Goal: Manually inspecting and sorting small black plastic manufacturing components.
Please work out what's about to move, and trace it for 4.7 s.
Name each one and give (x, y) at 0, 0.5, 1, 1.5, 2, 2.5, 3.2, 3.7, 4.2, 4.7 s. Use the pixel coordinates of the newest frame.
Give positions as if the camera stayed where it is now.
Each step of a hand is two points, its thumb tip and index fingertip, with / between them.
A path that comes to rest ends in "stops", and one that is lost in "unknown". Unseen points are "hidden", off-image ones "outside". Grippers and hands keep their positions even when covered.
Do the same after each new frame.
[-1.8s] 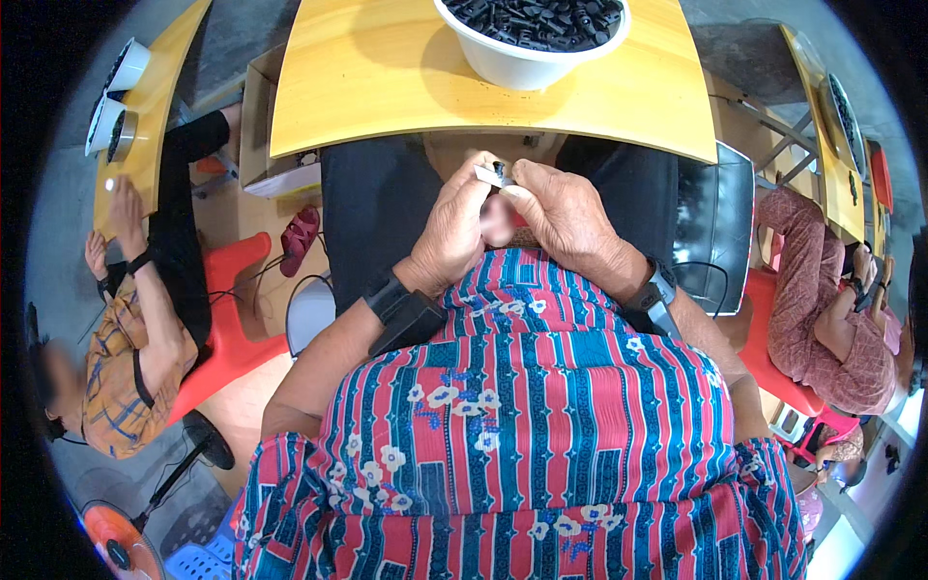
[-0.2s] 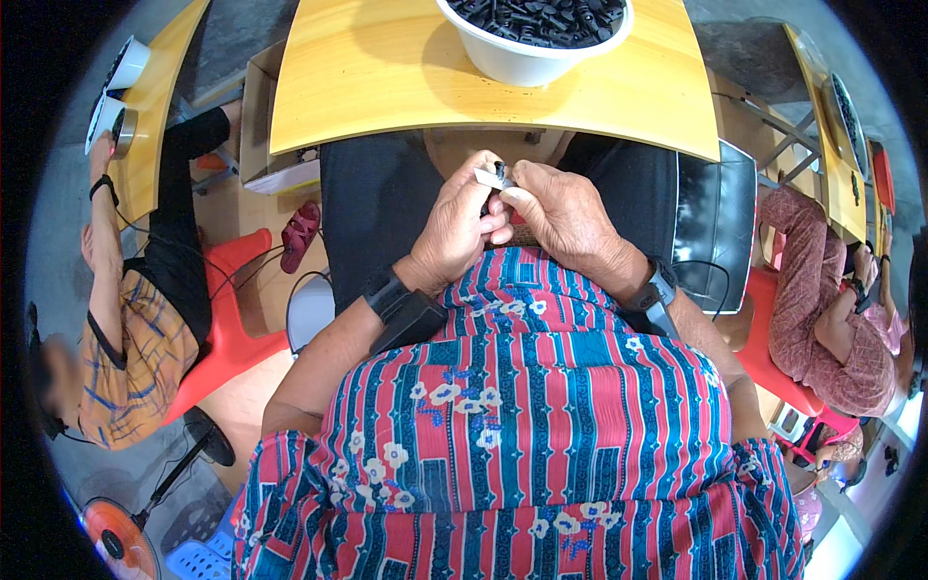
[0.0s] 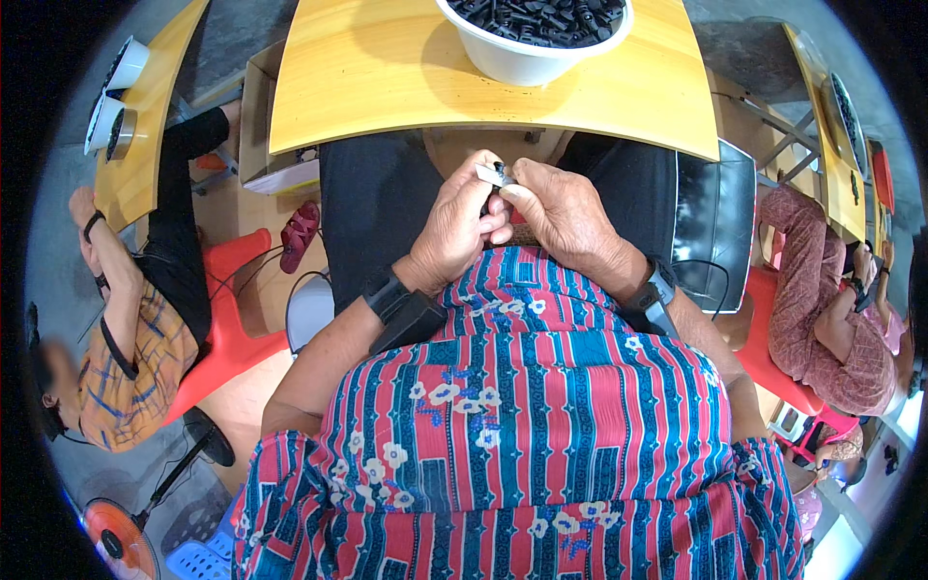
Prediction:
small knife with green handle: (506, 183) (504, 183) (504, 182) (556, 183) (529, 201) (535, 173) (510, 185) (529, 168) (539, 170) (545, 170)
left hand: (487, 160)/(498, 183) (484, 160)/(498, 183) (485, 160)/(497, 185) (480, 157)/(499, 168) (473, 152)/(491, 168) (479, 154)/(496, 169) (485, 162)/(503, 172) (485, 159)/(502, 178) (491, 160)/(518, 165) (492, 161)/(522, 175)
right hand: (506, 191)/(519, 194) (505, 192)/(519, 195) (503, 190)/(517, 194) (524, 187)/(520, 165) (517, 206)/(499, 168) (531, 182)/(529, 168) (508, 197)/(523, 189) (524, 184)/(524, 185) (505, 200)/(512, 152) (508, 199)/(502, 161)

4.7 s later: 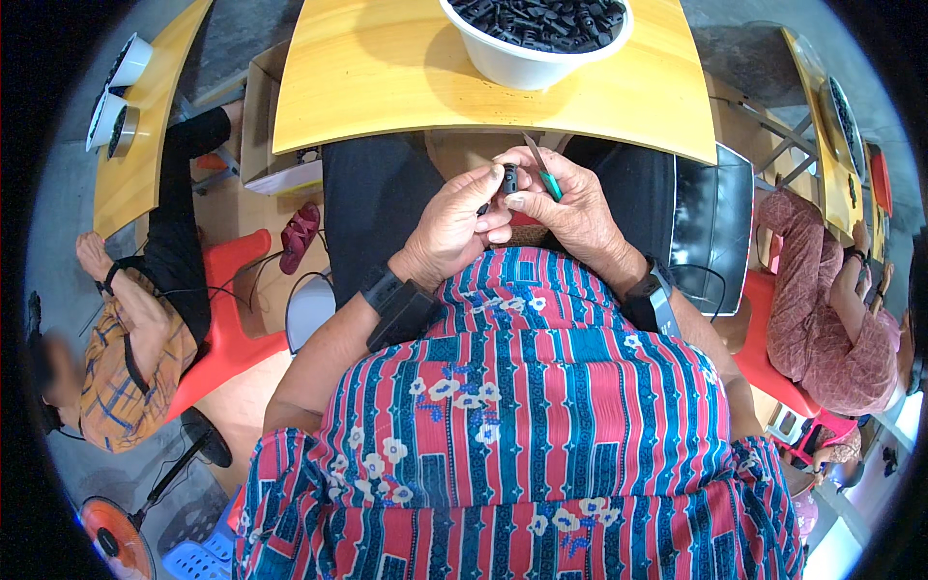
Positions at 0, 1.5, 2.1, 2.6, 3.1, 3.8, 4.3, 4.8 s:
small knife with green handle: (544, 171) (524, 3) (597, 6) (588, 118) (561, 140) (554, 151) (545, 157) (545, 151)
small black plastic part: (509, 178) (486, 204) hidden hidden hidden hidden hidden hidden
small black plastic part: hidden hidden (548, 23) (547, 142) (524, 168) (521, 172) (515, 177) (511, 176)
left hand: (491, 162)/(521, 176) (496, 178)/(504, 187) (488, 178)/(500, 180) (495, 162)/(527, 184) (501, 167)/(531, 176) (502, 171)/(527, 184) (500, 171)/(518, 194) (494, 164)/(531, 170)
right hand: (507, 199)/(502, 162) (538, 16)/outside (563, 28)/(548, 20) (570, 140)/(539, 136) (536, 167)/(516, 168) (531, 179)/(518, 169) (527, 185)/(515, 174) (527, 179)/(507, 174)

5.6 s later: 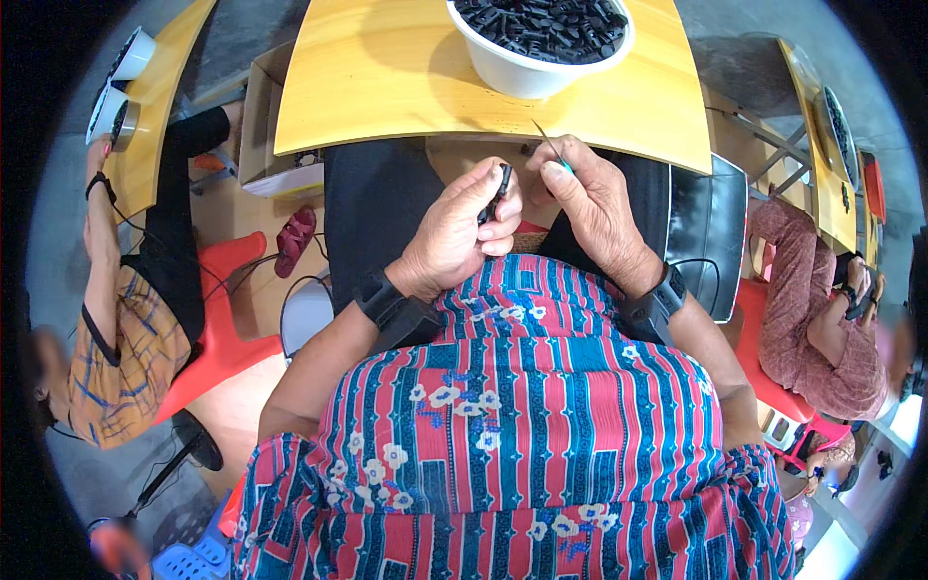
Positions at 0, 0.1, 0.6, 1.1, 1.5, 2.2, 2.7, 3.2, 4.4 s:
small knife with green handle: (558, 158) (561, 163) (545, 174) (510, 193) (508, 191) (508, 190) (504, 182) stops
right hand: (539, 175)/(530, 158) (534, 185)/(531, 160) (514, 205)/(518, 159) (513, 204)/(525, 195) (511, 202)/(525, 195) (511, 195)/(523, 200) (507, 190)/(518, 197) (505, 203)/(520, 199) (503, 194)/(515, 203)

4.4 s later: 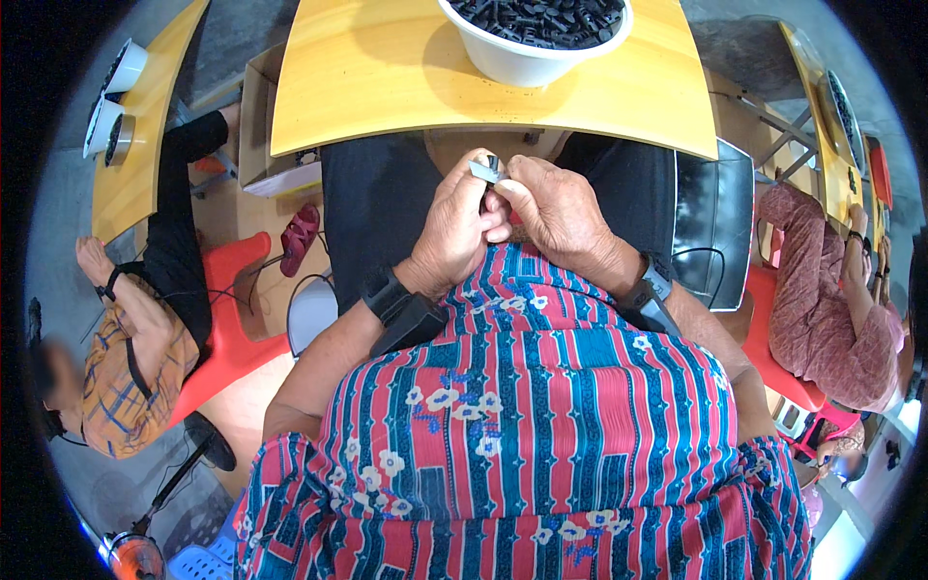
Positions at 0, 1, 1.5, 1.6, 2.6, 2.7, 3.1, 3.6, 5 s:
small knife with green handle: (497, 178) (501, 177) (510, 196) (506, 199) (587, 29) (565, 2) outside stops
small black plastic part: (492, 165) (497, 165) (482, 171) (479, 171) (488, 188) (484, 186) (484, 194) stops
left hand: (483, 158)/(492, 179) (482, 153)/(495, 178) (465, 150)/(494, 162) (462, 150)/(490, 163) (482, 162)/(500, 184) stops
right hand: (501, 184)/(514, 193) (506, 185)/(517, 187) (496, 214)/(489, 151) (493, 215)/(486, 153) (556, 42)/(551, 17) (540, 19)/outside (497, 14)/outside (503, 7)/(512, 1) (506, 17)/(510, 3)

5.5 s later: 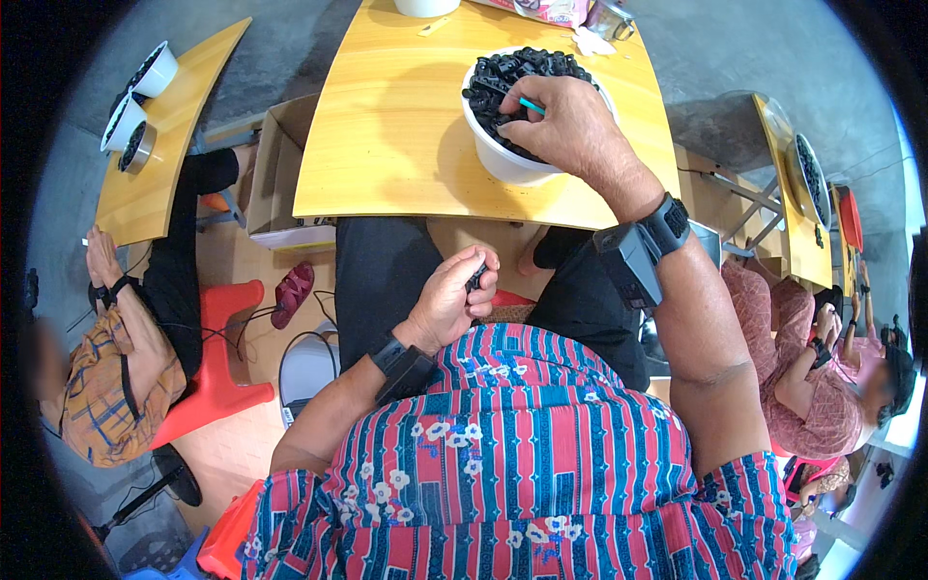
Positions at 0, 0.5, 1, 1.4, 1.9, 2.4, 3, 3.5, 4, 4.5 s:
small knife with green handle: (518, 100) (519, 99) (542, 96) (570, 155) (541, 226) (540, 228) (529, 260) (529, 250) (501, 261) (496, 265)
small black plastic part: hidden hidden hidden (521, 181) (501, 244) (497, 246) (487, 250) (496, 256) (487, 249) (489, 251)
left hand: (481, 254)/(489, 266) (481, 254)/(489, 266) (479, 252)/(490, 262) (471, 243)/(496, 244) (490, 252)/(502, 248) (482, 245)/(496, 246) (476, 240)/(487, 254) (482, 244)/(507, 239) (473, 239)/(490, 254) (477, 241)/(490, 256)
right hand: (515, 125)/(517, 112) (510, 131)/(516, 120) (523, 130)/(529, 118) (534, 189)/(539, 175) (510, 257)/(516, 245) (500, 265)/(513, 249) (500, 275)/(508, 247) (503, 276)/(500, 239) (508, 268)/(512, 265) (497, 277)/(507, 269)

